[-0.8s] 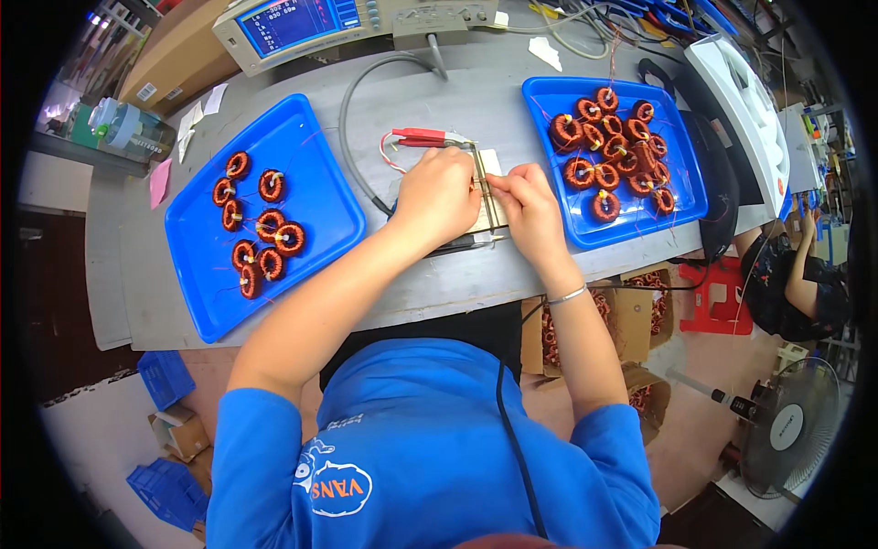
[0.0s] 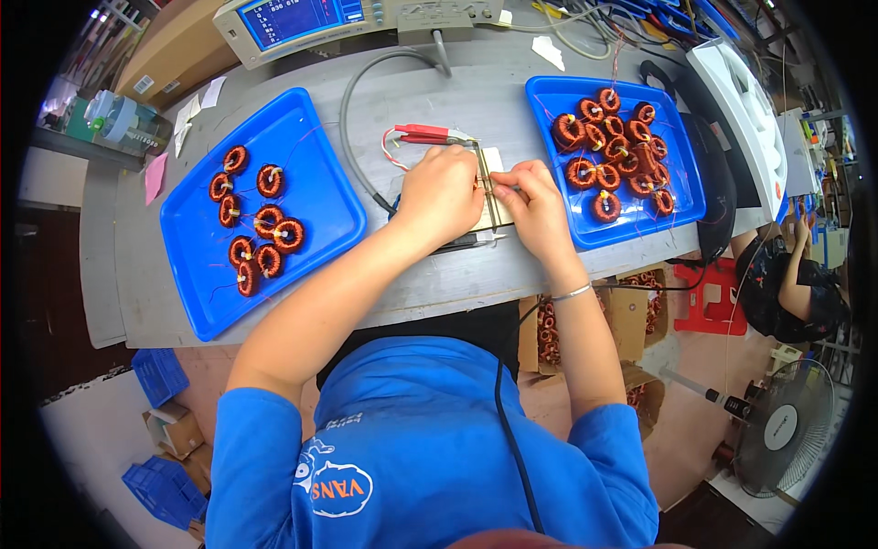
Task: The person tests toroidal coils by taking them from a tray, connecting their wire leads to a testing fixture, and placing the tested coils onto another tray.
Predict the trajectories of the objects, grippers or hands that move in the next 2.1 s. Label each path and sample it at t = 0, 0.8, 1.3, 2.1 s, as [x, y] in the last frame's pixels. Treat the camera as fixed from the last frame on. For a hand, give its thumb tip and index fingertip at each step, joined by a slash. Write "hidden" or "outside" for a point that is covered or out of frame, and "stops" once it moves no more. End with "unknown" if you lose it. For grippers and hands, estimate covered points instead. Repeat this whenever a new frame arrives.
copper-wound toroidal coil: [475, 183] [464, 180] [490, 169] [658, 185]
copper-wound toroidal coil: [270, 181] [270, 181] [270, 181] [253, 122]
right hand: [495, 191]/[495, 178] [491, 187]/[491, 176] [551, 170]/[550, 157] [654, 160]/[677, 131]

